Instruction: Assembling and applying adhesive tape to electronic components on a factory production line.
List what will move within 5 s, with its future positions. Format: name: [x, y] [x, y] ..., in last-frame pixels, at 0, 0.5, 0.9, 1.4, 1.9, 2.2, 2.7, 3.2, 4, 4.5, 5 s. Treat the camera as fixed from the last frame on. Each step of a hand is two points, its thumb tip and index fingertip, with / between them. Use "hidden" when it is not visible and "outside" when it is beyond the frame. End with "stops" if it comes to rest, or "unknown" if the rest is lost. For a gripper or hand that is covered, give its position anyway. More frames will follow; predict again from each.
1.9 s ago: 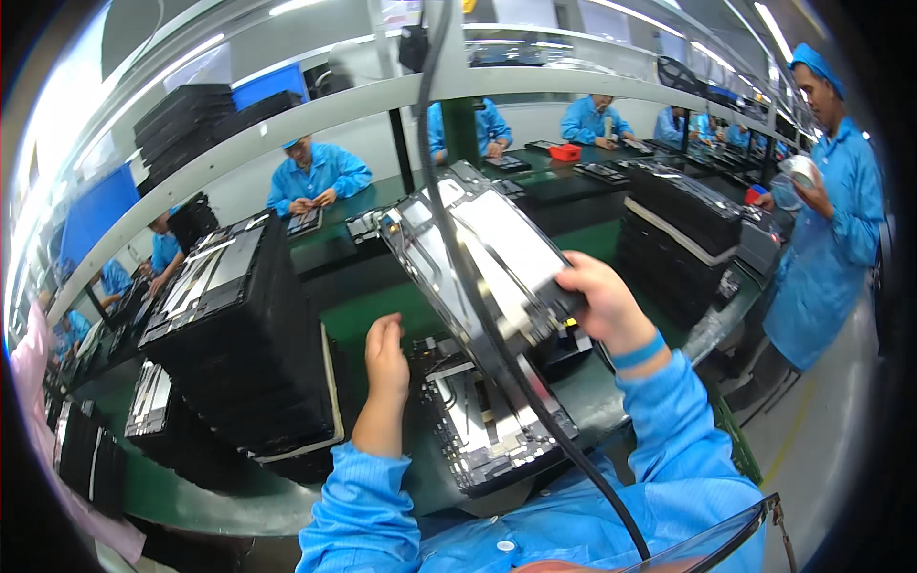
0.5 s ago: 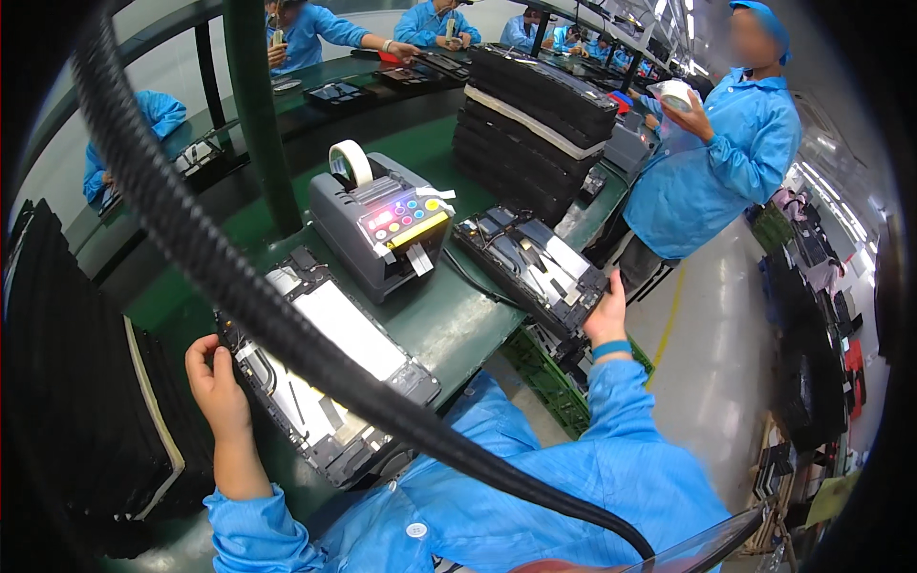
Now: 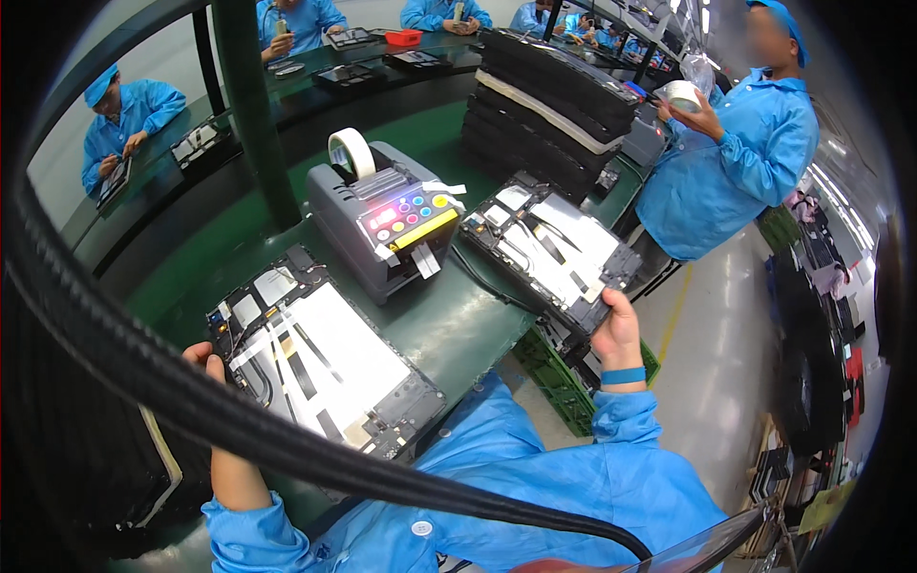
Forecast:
open tablet assembly: [321, 361] [321, 361] [321, 361] [321, 361] [321, 361] [321, 361] [327, 365] [337, 411] [333, 429] [339, 430] [343, 425]
strip of translucent tape: hidden hidden hidden hidden [352, 420] [358, 417] [309, 406] [267, 394] [284, 391] stops
strip of translucent tape: hidden hidden hidden hidden hidden hidden [396, 302] [243, 333] [200, 334] stops
strip of translucent tape: hidden hidden hidden hidden hidden hidden [373, 305] [303, 326] [197, 360] [201, 354] [206, 354]
left hand: [207, 358]/[204, 346] [215, 354]/[211, 341] [217, 355]/[213, 345] [222, 368]/[210, 362] [328, 446]/[309, 441] [339, 454]/[324, 434] [247, 346]/[220, 314] [216, 361]/[219, 336] [240, 401]/[227, 344] [248, 401]/[223, 344] [248, 397]/[226, 342]
right hand: [604, 291]/[589, 268] [589, 291]/[566, 276] [594, 277]/[616, 259] [446, 264]/[441, 277] [359, 413]/[352, 391] [361, 420]/[362, 409] [394, 364]/[381, 313] [284, 406]/[247, 358] [240, 367]/[219, 348] stops

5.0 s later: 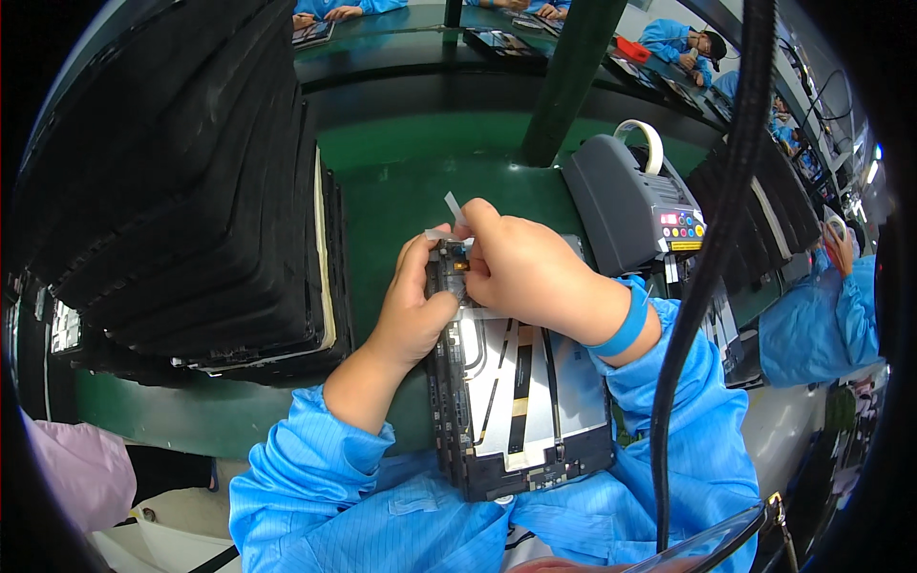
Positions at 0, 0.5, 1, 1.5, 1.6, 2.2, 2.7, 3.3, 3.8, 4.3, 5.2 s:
open tablet assembly: [523, 368] [524, 368] [522, 369] [520, 371] [519, 370] [519, 368] [506, 361] [535, 368] stops
strip of translucent tape: [456, 209] [475, 273] [457, 280] hidden hidden hidden hidden hidden hidden hidden hidden
strip of translucent tape: [440, 233] [474, 230] [459, 250] [461, 247] [460, 242] [463, 233] [490, 208] [632, 420] [677, 289] [588, 219] [578, 275]
left hand: [445, 297]/[448, 234] [459, 289]/[451, 234] [453, 290]/[448, 236] [456, 290]/[448, 235] [460, 290]/[449, 236] [471, 294]/[452, 235] [465, 285]/[449, 227] [560, 402]/[542, 401] [575, 289]/[589, 258] [537, 305]/[559, 278] [548, 282]/[547, 269]
right hand: [475, 270]/[467, 232] [492, 265]/[497, 244] [478, 289]/[498, 259] [478, 288]/[490, 263] [477, 286]/[488, 262] [475, 266]/[494, 258] [464, 264]/[483, 227] [572, 409]/[560, 386] [629, 290]/[624, 289] [549, 261]/[560, 225] [562, 274]/[572, 273]

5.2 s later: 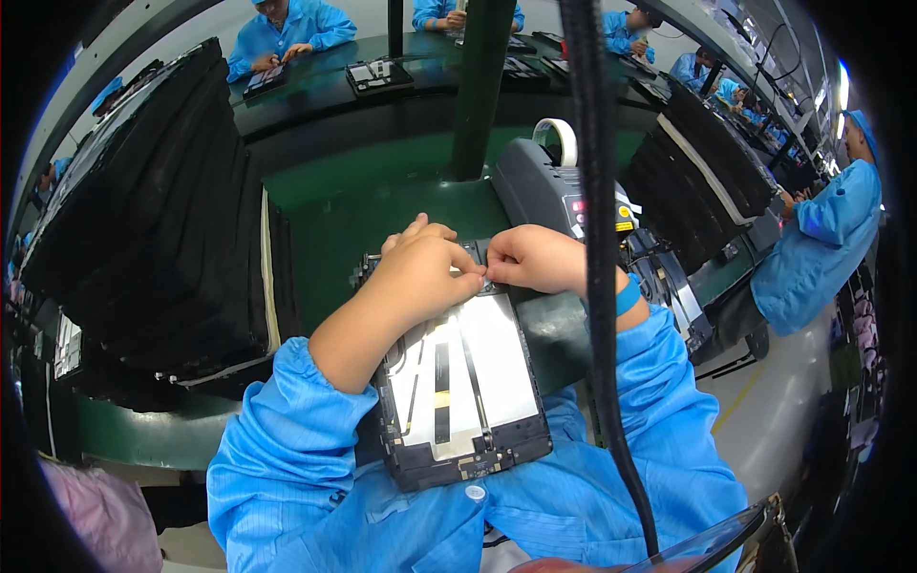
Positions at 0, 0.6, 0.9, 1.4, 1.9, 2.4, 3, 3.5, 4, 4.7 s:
open tablet assembly: [456, 365] [458, 361] [432, 382] [65, 99] [80, 117] [80, 117] [80, 117] hidden hidden hidden
strip of translucent tape: hidden hidden hidden hidden hidden hidden [459, 428] [395, 321] [397, 312] [397, 312]
strip of translucent tape: hidden hidden hidden hidden hidden hidden hidden [418, 260] [346, 263] [380, 252]
strip of translucent tape: hidden hidden hidden hidden hidden hidden hidden hidden [340, 278] [376, 271]
left hand: [472, 285]/[473, 274] [444, 384]/[404, 291] [432, 507]/[355, 368] unknown
right hand: [488, 276]/[500, 274] [556, 336]/[535, 301] [570, 419]/[523, 324] outside/[164, 18] [594, 237]/[583, 199] [595, 247]/[581, 260] [474, 424]/[471, 415] [425, 314]/[422, 289] [380, 288]/[355, 269] [395, 297]/[392, 268]

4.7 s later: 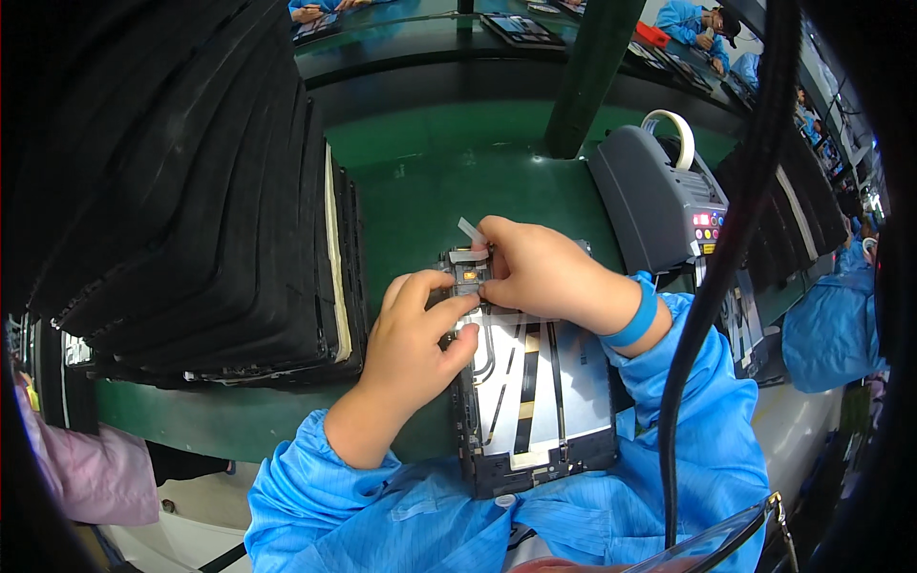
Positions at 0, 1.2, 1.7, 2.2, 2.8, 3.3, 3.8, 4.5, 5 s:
strip of translucent tape: [471, 232] [491, 270] [480, 299] stops
strip of translucent tape: [467, 255] [469, 225] [476, 235] [484, 252] [629, 327] [601, 214] [560, 212] [555, 291] [552, 293]
left hand: [466, 335]/[469, 301] [464, 327]/[476, 301] [462, 325]/[473, 304] [469, 326]/[457, 291] [603, 329]/[609, 290] [544, 318]/[558, 287] [530, 321]/[544, 290] [530, 311]/[544, 283] [531, 310]/[542, 282]
right hand: [488, 288]/[486, 253] [487, 278]/[495, 256] [485, 271]/[496, 260] [491, 294]/[500, 278] [630, 337]/[629, 332] [584, 275]/[597, 229] [550, 285]/[550, 227] [559, 281]/[569, 282] [558, 281]/[569, 283]

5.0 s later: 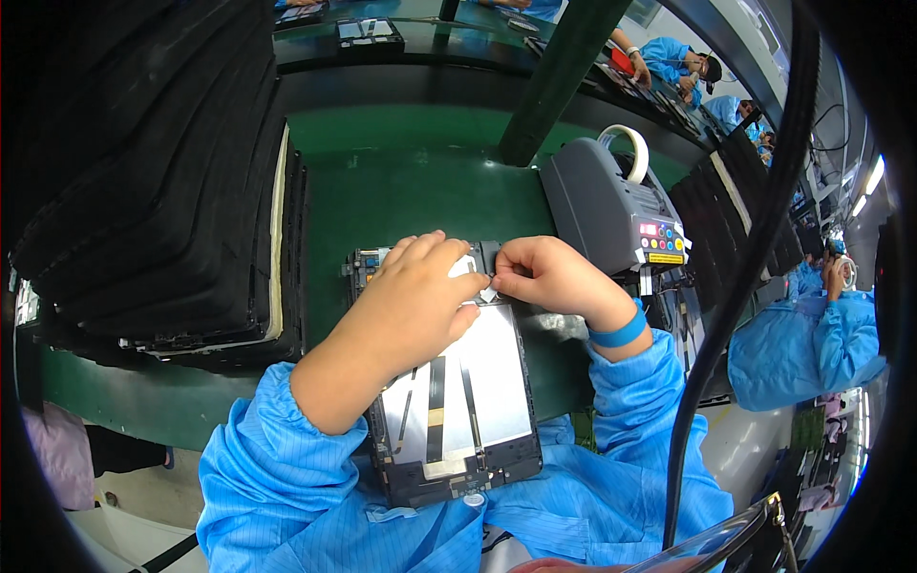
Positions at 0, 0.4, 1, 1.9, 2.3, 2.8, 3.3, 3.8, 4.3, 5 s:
open tablet assembly: hidden hidden hidden [450, 436] [450, 436] [445, 364] [462, 365] stops
strip of translucent tape: hidden hidden hidden hidden hidden hidden hidden [492, 390] [411, 303] [428, 305]
strip of translucent tape: hidden hidden hidden hidden hidden [632, 273] [614, 311] [533, 352] [411, 245] [386, 233]
left hand: [466, 309]/[479, 282] [474, 332]/[490, 296] [428, 506]/[361, 390] unknown
right hand: [497, 283]/[508, 286] [495, 275]/[525, 289] [513, 438]/[521, 369] unknown

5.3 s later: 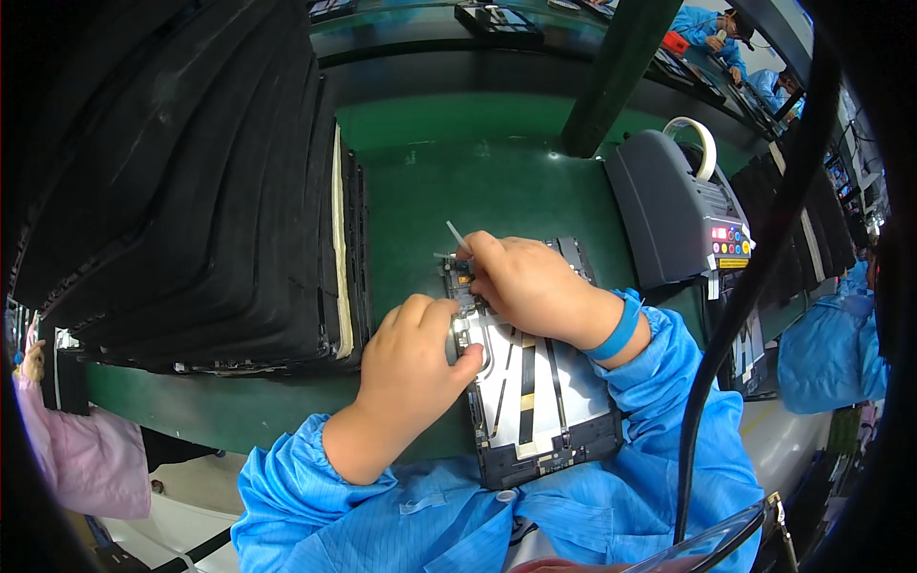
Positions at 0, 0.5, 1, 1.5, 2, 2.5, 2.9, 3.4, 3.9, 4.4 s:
open tablet assembly: [536, 367] [536, 367] [536, 367] [536, 367] [536, 367] [536, 367] [536, 367] [541, 370] [489, 401] [479, 407]
strip of translucent tape: [456, 235] [474, 285] [482, 291] hidden hidden hidden hidden hidden hidden hidden
strip of translucent tape: [446, 256] [470, 250] [457, 268] [451, 271] [453, 258] [464, 242] [465, 216] [610, 233] [573, 348] [595, 275]
left hand: [469, 347]/[455, 311] [470, 348]/[469, 306] [470, 345]/[465, 304] [470, 346]/[469, 305] [471, 352]/[471, 307] [466, 347]/[468, 307] [467, 344]/[470, 306] [459, 331]/[465, 287] [461, 348]/[453, 296] [508, 358]/[516, 319]
right hand: [479, 285]/[468, 253] [485, 282]/[496, 273] [479, 284]/[489, 274] [478, 294]/[480, 282] [477, 298]/[479, 279] [478, 273]/[487, 267] [470, 281]/[481, 246] [572, 279]/[578, 255] [546, 413]/[556, 338] [575, 322]/[568, 288]

